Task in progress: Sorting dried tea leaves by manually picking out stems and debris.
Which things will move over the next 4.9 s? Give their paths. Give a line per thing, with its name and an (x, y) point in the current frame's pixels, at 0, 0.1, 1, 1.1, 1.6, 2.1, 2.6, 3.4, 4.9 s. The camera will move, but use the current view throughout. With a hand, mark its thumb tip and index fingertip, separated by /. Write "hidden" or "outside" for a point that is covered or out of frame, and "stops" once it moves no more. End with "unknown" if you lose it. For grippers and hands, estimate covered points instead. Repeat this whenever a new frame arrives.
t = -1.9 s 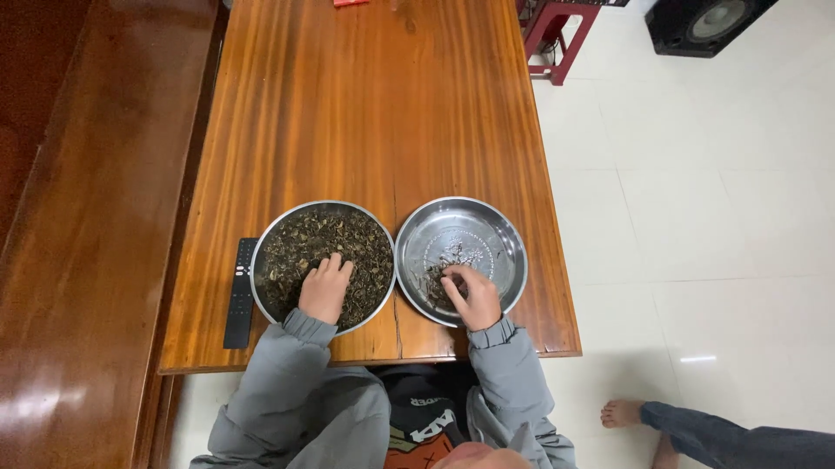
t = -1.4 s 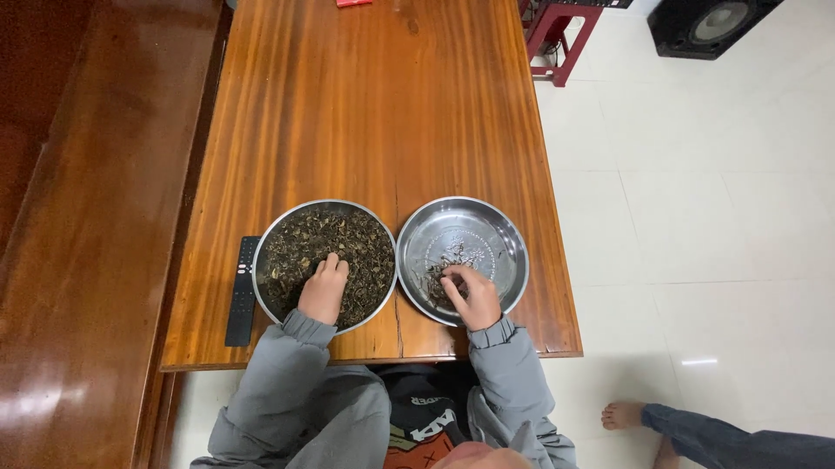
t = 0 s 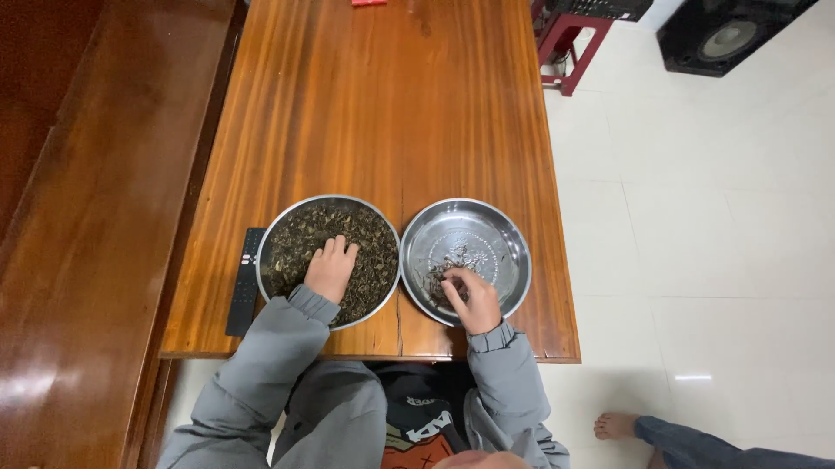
dried tea stem: hidden hidden hidden hidden (337, 231) (397, 271) (440, 274) hidden hidden
left hand: (339, 270)/(351, 249) (345, 269)/(354, 250) (320, 248)/(334, 244) (318, 253)/(340, 244) (334, 243)/(339, 241) (397, 284)/(395, 282) (415, 280)/(405, 280) (333, 249)/(344, 239) (334, 258)/(329, 248)
right hand: (443, 282)/(445, 275) (443, 284)/(444, 276) (439, 284)/(442, 280) (438, 285)/(441, 280) (435, 283)/(436, 277) (410, 286)/(412, 280) (439, 276)/(440, 276) (442, 277)/(444, 275) (431, 288)/(435, 285)

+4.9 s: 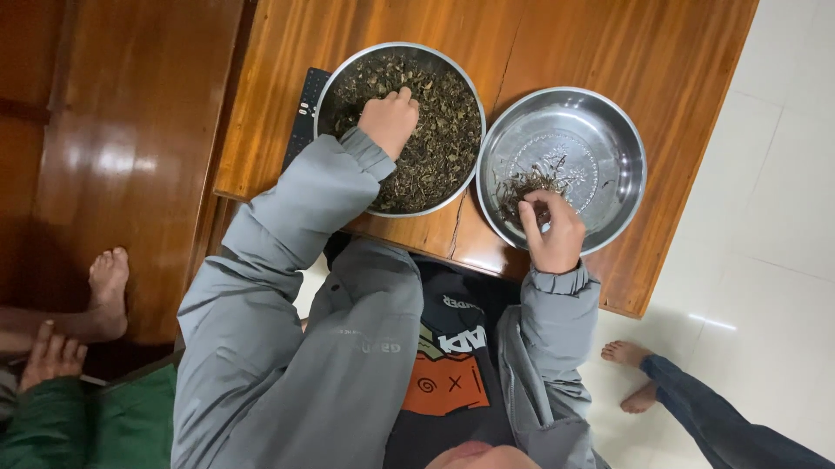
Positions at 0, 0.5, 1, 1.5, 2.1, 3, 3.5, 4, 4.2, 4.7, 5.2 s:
dried tea stem: hidden (415, 132) (449, 193) (517, 189) hidden hidden hidden hidden hidden hidden hidden
dried tea stem: hidden hidden hidden hidden hidden (372, 133) (404, 138) (454, 172) (448, 172) (492, 185) hidden
left hand: (409, 122)/(405, 108) (422, 136)/(411, 127) (449, 203)/(448, 195) (403, 145)/(404, 159) (378, 126)/(368, 125) (372, 132)/(367, 128) (398, 143)/(406, 135) (446, 176)/(455, 175) (442, 173)/(448, 171) (400, 155)/(397, 147) (397, 155)/(385, 121)
right hand: (522, 199)/(528, 196) (507, 197)/(512, 193) (448, 196)/(452, 192) (513, 191)/(517, 187) (544, 203)/(548, 203) (543, 196)/(549, 193) (475, 197)/(481, 186) (453, 175)/(456, 175) (448, 177)/(448, 174) (486, 184)/(491, 186) (523, 190)/(531, 194)

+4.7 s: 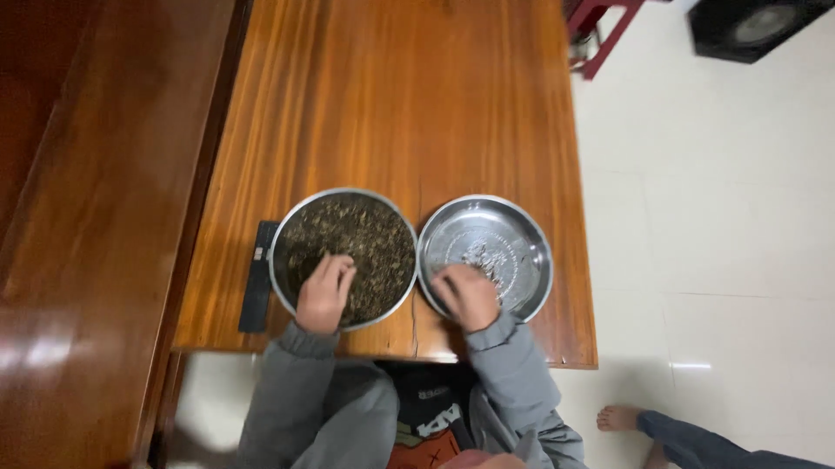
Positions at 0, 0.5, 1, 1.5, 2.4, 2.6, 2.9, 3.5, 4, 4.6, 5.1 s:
dried tea stem: hidden hidden hidden hidden hidden hidden hidden hidden (368, 262) (390, 281) (408, 283)
left hand: (354, 270)/(350, 264) (351, 271)/(336, 246) (357, 269)/(350, 239) (357, 277)/(355, 273) (361, 272)/(362, 260) (353, 278)/(363, 259) (360, 275)/(366, 257) (364, 270)/(363, 264) (369, 268)/(366, 269) (388, 283)/(388, 281) (407, 288)/(401, 282)
right hand: (431, 278)/(436, 278) (462, 275)/(470, 277) (456, 274)/(463, 274) (454, 278)/(462, 275) (441, 274)/(448, 270) (441, 274)/(447, 271) (440, 279)/(446, 273) (394, 287)/(400, 273) (427, 293)/(432, 276) (394, 283)/(399, 281) (411, 280)/(413, 282)

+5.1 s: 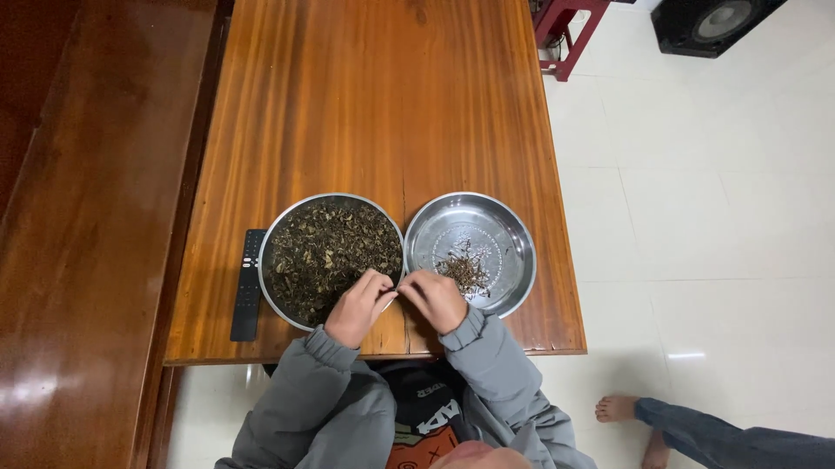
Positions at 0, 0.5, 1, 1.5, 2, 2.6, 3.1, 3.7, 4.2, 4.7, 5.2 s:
dried tea stem: (397, 289) (460, 264) hidden hidden hidden hidden hidden hidden hidden hidden hidden
dried tea stem: hidden hidden hidden hidden hidden hidden hidden hidden (352, 275) (401, 284) (412, 279)
left hand: (397, 295)/(390, 289) (357, 294)/(353, 277) (365, 294)/(358, 284) (354, 275)/(346, 274) (331, 271)/(338, 258) (347, 292)/(354, 288) (356, 288)/(350, 278) (349, 290)/(349, 278) (355, 277)/(352, 278) (398, 288)/(396, 286) (404, 285)/(402, 278)
right hand: (400, 286)/(402, 288) (463, 270)/(466, 262) (442, 277)/(446, 269) (438, 278)/(442, 270) (438, 284)/(445, 274) (436, 282)/(442, 272) (439, 282)/(444, 270) (433, 280)/(436, 271) (413, 289)/(415, 279) (404, 289)/(402, 281) (417, 282)/(415, 282)

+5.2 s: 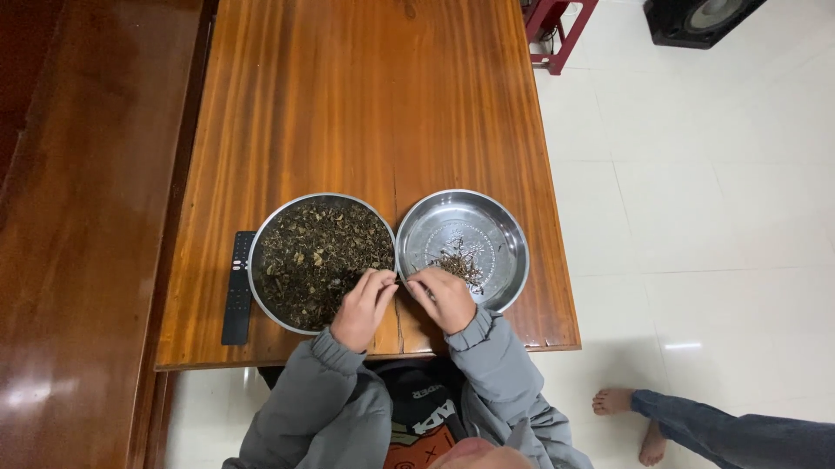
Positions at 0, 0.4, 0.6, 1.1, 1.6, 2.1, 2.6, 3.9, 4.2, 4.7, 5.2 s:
dried tea stem: (404, 280) (453, 261) hidden hidden hidden hidden hidden hidden hidden hidden hidden
dried tea stem: hidden hidden hidden hidden hidden (348, 277) (398, 288) hidden hidden hidden hidden
left hand: (396, 286)/(394, 279) (344, 307)/(319, 294) (346, 302)/(329, 287) (346, 288)/(338, 284) (344, 282)/(342, 283) (352, 282)/(347, 285) (397, 289)/(393, 294) (369, 298)/(353, 280) (356, 291)/(351, 282) (354, 282)/(354, 270) (340, 293)/(354, 274)
right hand: (409, 283)/(407, 283) (456, 266)/(463, 268) (448, 268)/(455, 260) (442, 271)/(447, 265) (439, 272)/(444, 267) (420, 279)/(424, 272) (401, 292)/(399, 289) (444, 271)/(448, 266) stops

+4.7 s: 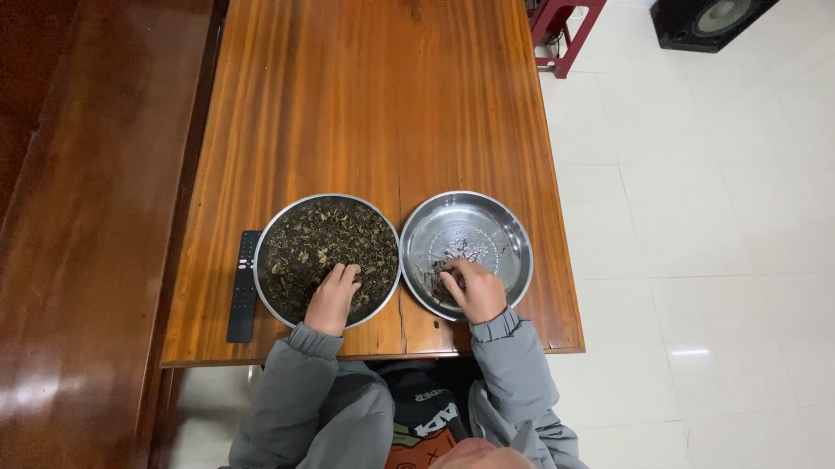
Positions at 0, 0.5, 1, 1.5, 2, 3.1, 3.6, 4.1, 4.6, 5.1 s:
left hand: (358, 281)/(358, 269) (344, 292)/(357, 274) (347, 281)/(354, 266) (368, 293)/(368, 285) (365, 291)/(363, 286) (365, 281)/(364, 279) (368, 286)/(361, 286) (363, 282)/(350, 284) (374, 282)/(359, 283) (383, 289)/(371, 288)
right hand: (444, 274)/(448, 269) (444, 273)/(447, 268) (442, 276)/(445, 270) (441, 278)/(443, 270) (440, 278)/(444, 270) (394, 296)/(397, 284) (380, 298)/(383, 287) (395, 292)/(400, 282) (391, 293)/(396, 285) (381, 291)/(379, 281)

